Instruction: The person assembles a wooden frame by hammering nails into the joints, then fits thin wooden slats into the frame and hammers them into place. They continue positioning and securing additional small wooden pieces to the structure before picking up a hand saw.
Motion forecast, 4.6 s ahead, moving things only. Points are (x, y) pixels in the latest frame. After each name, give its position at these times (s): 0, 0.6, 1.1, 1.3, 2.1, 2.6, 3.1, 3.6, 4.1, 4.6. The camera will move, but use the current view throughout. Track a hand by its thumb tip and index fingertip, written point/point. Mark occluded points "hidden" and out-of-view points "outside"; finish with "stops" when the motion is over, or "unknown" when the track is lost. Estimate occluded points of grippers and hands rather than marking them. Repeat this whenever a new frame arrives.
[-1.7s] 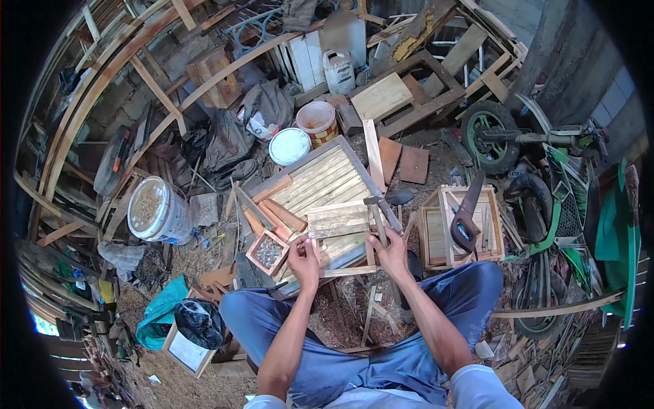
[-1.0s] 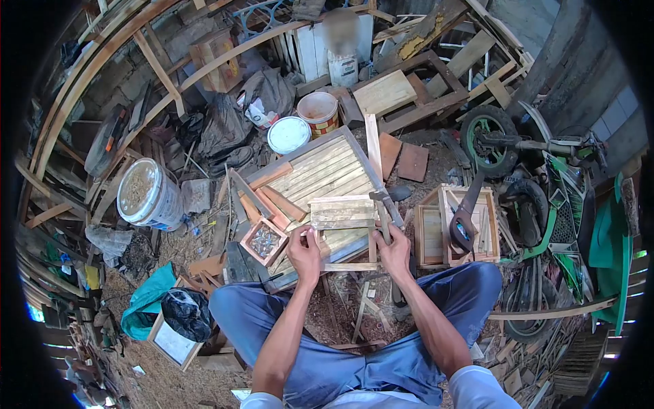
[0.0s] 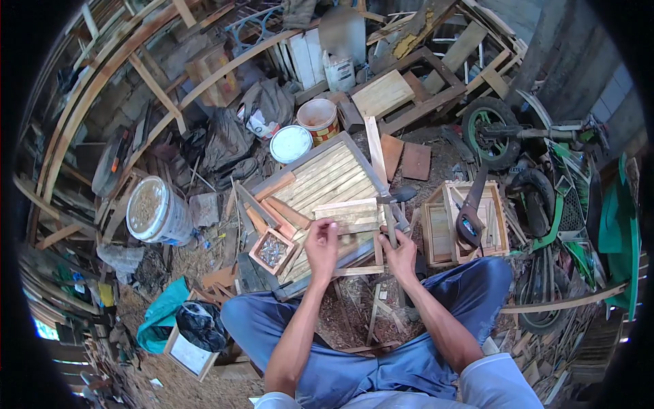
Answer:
hammer with wooden handle: (391, 225) (396, 228) (398, 243) (395, 245) (399, 240) (388, 219) (389, 218) (391, 221) stops
left hand: (334, 224)/(333, 222) (366, 197)/(364, 195) (365, 197)/(364, 196) (366, 196)/(365, 194) (365, 196)/(365, 195) (362, 197)/(361, 194) (307, 230)/(306, 225) (314, 243)/(314, 239) (360, 214)/(358, 212) (370, 222)/(371, 217)
right hand: (381, 236)/(385, 228) (386, 234)/(388, 227) (395, 244)/(391, 254) (393, 247)/(390, 257) (396, 242)/(391, 251) (374, 225)/(381, 225) (375, 224)/(380, 226) (373, 225)/(379, 225) (373, 225)/(379, 226) (376, 239)/(383, 229)

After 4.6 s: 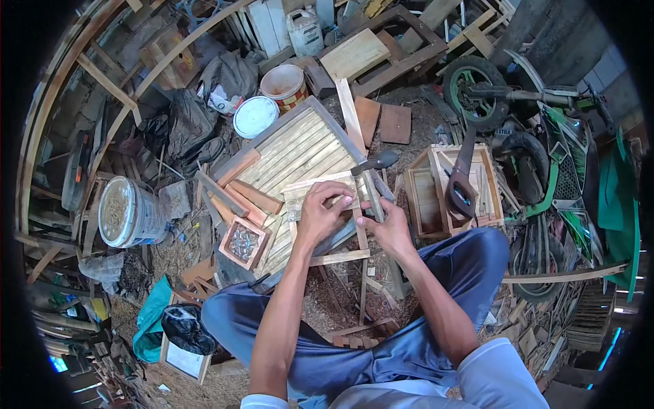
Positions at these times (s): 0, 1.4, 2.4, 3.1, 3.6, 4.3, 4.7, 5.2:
hammer with wooden handle: (375, 200) (376, 223) (376, 221) (379, 219) (378, 223) (381, 219) stops
right hand: (358, 219)/(365, 207) (375, 235)/(384, 234) (376, 233)/(386, 229) stops

